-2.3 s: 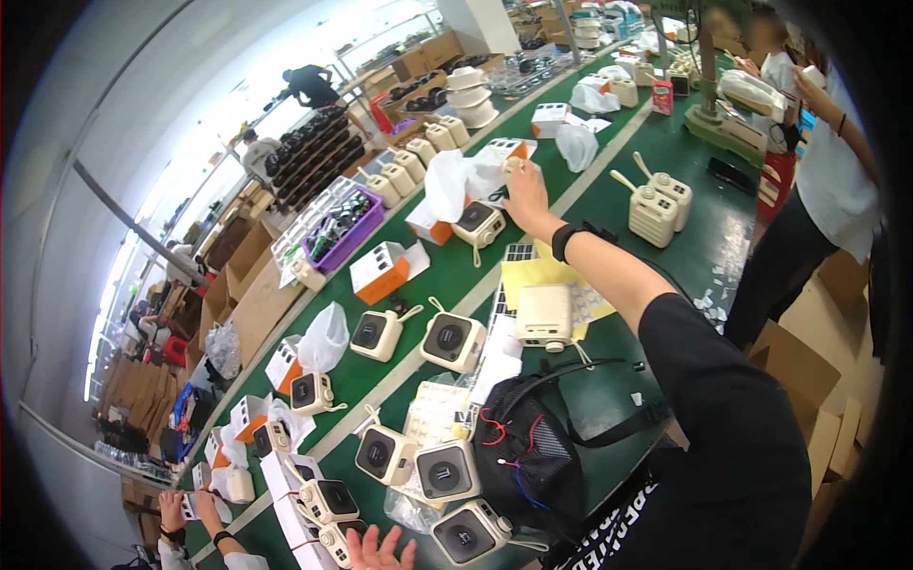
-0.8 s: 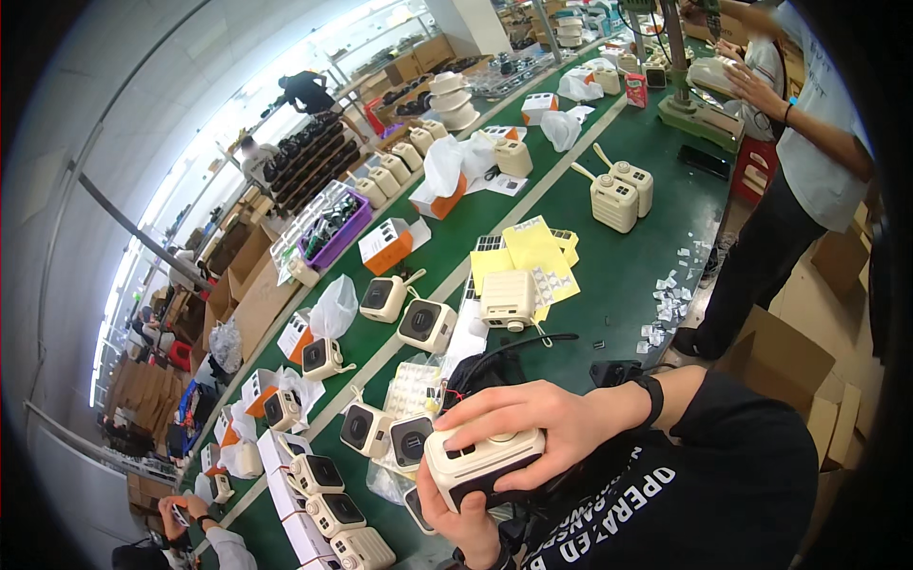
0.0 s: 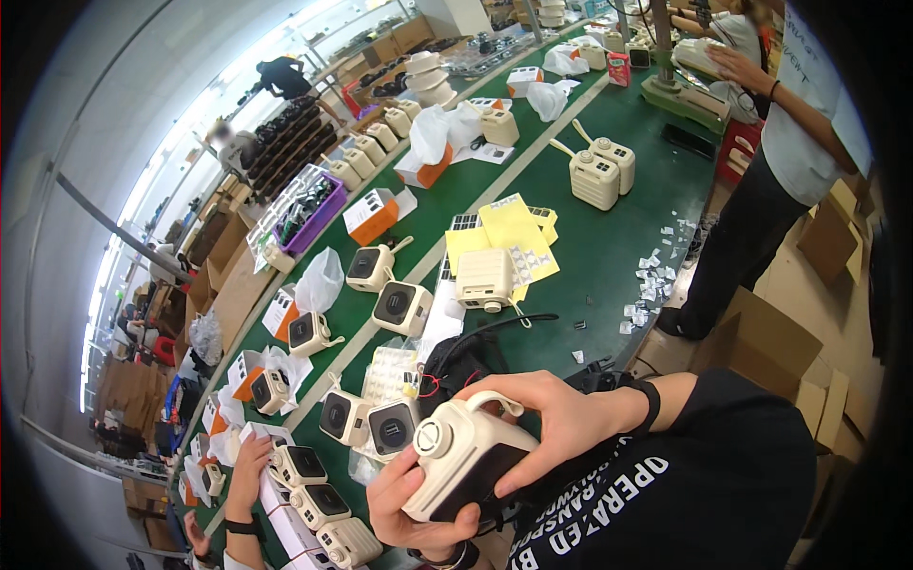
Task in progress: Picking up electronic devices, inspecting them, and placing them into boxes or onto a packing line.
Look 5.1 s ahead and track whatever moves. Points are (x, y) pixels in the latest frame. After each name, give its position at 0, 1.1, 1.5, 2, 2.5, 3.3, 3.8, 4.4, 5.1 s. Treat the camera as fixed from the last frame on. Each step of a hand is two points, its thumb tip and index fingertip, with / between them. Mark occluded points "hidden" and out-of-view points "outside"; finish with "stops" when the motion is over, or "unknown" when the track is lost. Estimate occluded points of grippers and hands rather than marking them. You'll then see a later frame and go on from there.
cream portable speaker: (464, 459) (414, 422) (435, 418) (437, 401) (421, 180) (503, 114) stops
cream portable speaker: (371, 266) (371, 266) (371, 266) (371, 266) (371, 266) (351, 216) (396, 432) (409, 449) (419, 433)
left hand: (493, 503)/(410, 470) (368, 435)/(402, 404) (414, 452)/(389, 408) (405, 451)/(396, 409) (380, 454)/(364, 425) (346, 480)/(341, 453) (417, 464)/(371, 419) (450, 493)/(356, 441) (405, 454)/(375, 405)
right hand: (502, 490)/(452, 405) (447, 465)/(430, 359) (460, 457)/(432, 363) (453, 351)/(428, 361) (425, 199)/(440, 172) (407, 253)/(386, 201) (469, 465)/(416, 338) (434, 449)/(394, 385) (423, 392)/(414, 370)

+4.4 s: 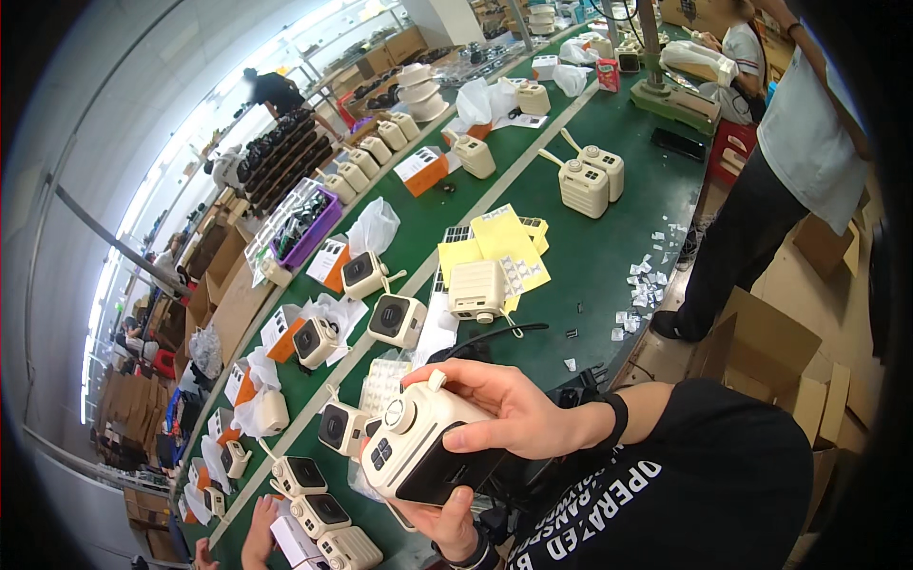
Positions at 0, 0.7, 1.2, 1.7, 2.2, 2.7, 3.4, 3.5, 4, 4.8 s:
cream portable speaker: (425, 445) (439, 430) (421, 442) (444, 469) (426, 417) (434, 456) (494, 389) (522, 247) (571, 200) (571, 200)
cream portable speaker: (364, 274) (364, 274) (364, 274) (364, 274) (364, 274) (364, 274) (364, 274) (364, 274) (364, 274) (311, 247)
left hand: (462, 492)/(366, 444) (417, 455)/(384, 410) (434, 477)/(353, 441) (471, 511)/(389, 480) (389, 453)/(360, 422) (385, 493)/(395, 429) (460, 445)/(426, 395) (436, 439)/(413, 404) (399, 471)/(389, 434) (377, 527)/(355, 499)
right hand: (447, 446)/(406, 386) (433, 394)/(422, 374) (475, 458)/(422, 376) (504, 483)/(437, 405) (457, 445)/(439, 372) (467, 451)/(433, 393) (506, 388)/(483, 336) (528, 265)/(542, 222) (486, 213)/(487, 175) (431, 216)/(429, 165)

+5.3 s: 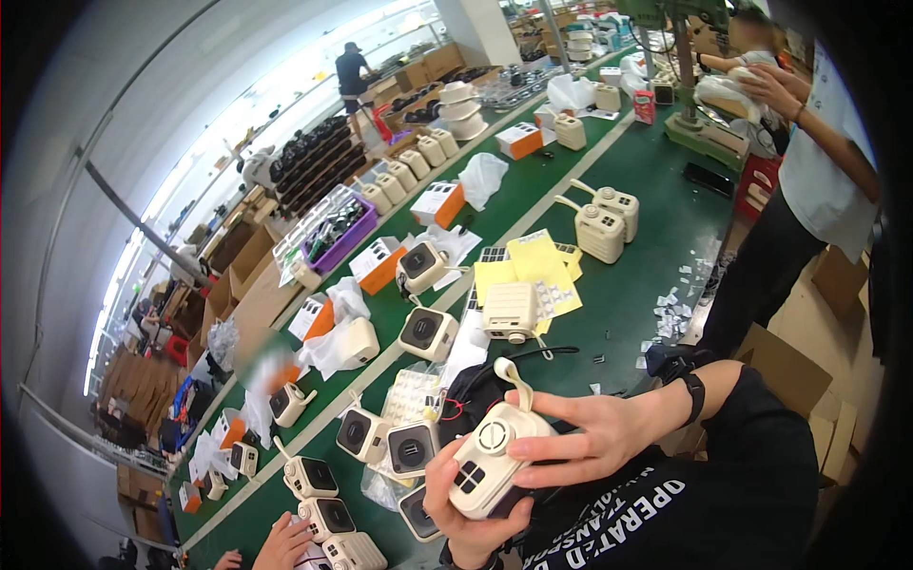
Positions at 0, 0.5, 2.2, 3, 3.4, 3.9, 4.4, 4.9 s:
cream portable speaker: (496, 459) (497, 462) (459, 416) (488, 442) (571, 270) (584, 245) stops
cream portable speaker: (422, 265) (422, 265) (422, 265) (422, 265) (422, 265) (422, 265) (462, 205) (403, 429)
left hand: (538, 496)/(440, 466) (466, 489)/(433, 446) (416, 470)/(442, 414) (433, 484)/(453, 420) (507, 442)/(485, 401) (417, 482)/(414, 447) (337, 540)/(341, 518) (375, 499)/(377, 463)
right hand: (546, 459)/(518, 466) (559, 473)/(535, 394) (504, 452)/(482, 413) (521, 378)/(494, 383) (577, 280)/(590, 245) (515, 240)/(521, 204) (464, 213)/(491, 191) (450, 430)/(382, 386)

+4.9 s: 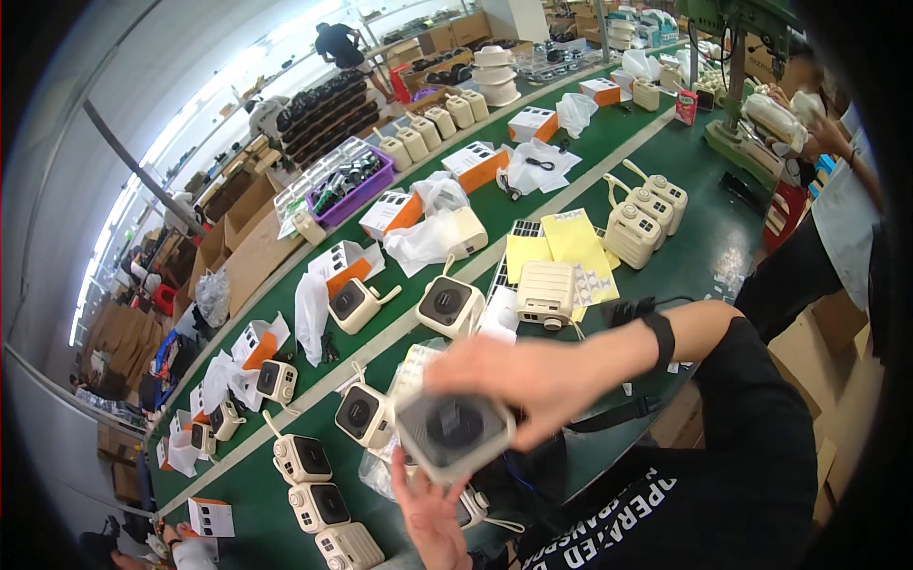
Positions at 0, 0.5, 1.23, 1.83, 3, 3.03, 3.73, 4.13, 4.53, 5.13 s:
cream portable speaker: (454, 427) (407, 533) outside (562, 521) (533, 450) (540, 447) (565, 462) (563, 439) (595, 329) (688, 189)
cream portable speaker: (354, 304) (362, 297) (426, 366) (423, 354) stops
left hand: (404, 510)/(398, 456) (384, 557)/(390, 531) outside/(361, 566) (490, 537)/(485, 482) (460, 467)/(513, 425) (463, 466)/(514, 424) (556, 520)/(509, 442) (547, 496)/(506, 431) (536, 459)/(510, 406) (456, 501)/(452, 463)
right hand: (504, 428)/(434, 371) (345, 312)/(364, 265) (430, 419)/(398, 351) (612, 527)/(572, 428) (579, 500)/(563, 385) (575, 501)/(562, 383) (623, 455)/(614, 411) (632, 402)/(591, 379) (611, 336)/(592, 281) (696, 184)/(709, 160)

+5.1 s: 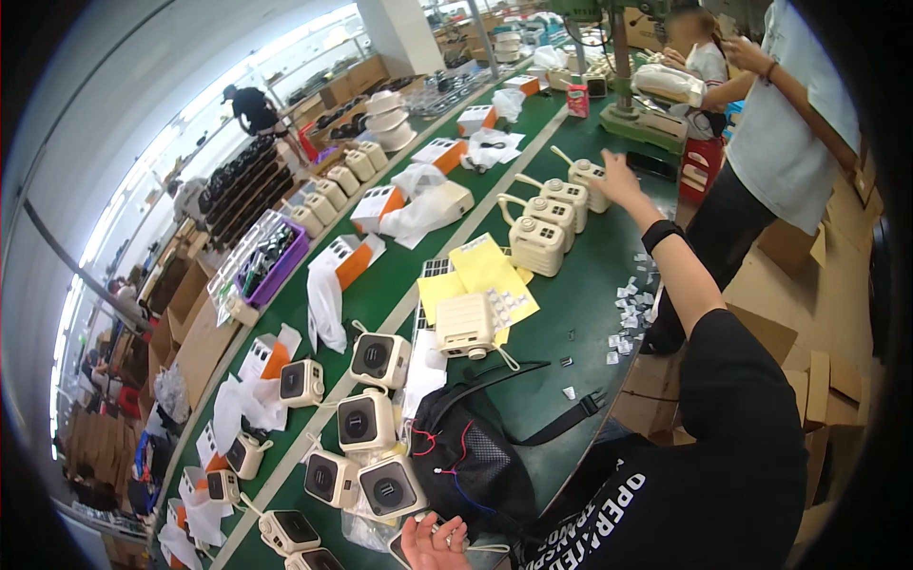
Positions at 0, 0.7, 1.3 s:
cream portable speaker: (301, 382) (312, 361) (528, 533)
left hand: (419, 551)/(411, 516) outside/(400, 552) (488, 548)/(448, 502)
right hand: (599, 173)/(608, 145) (331, 389)/(314, 341) (575, 511)/(470, 540)

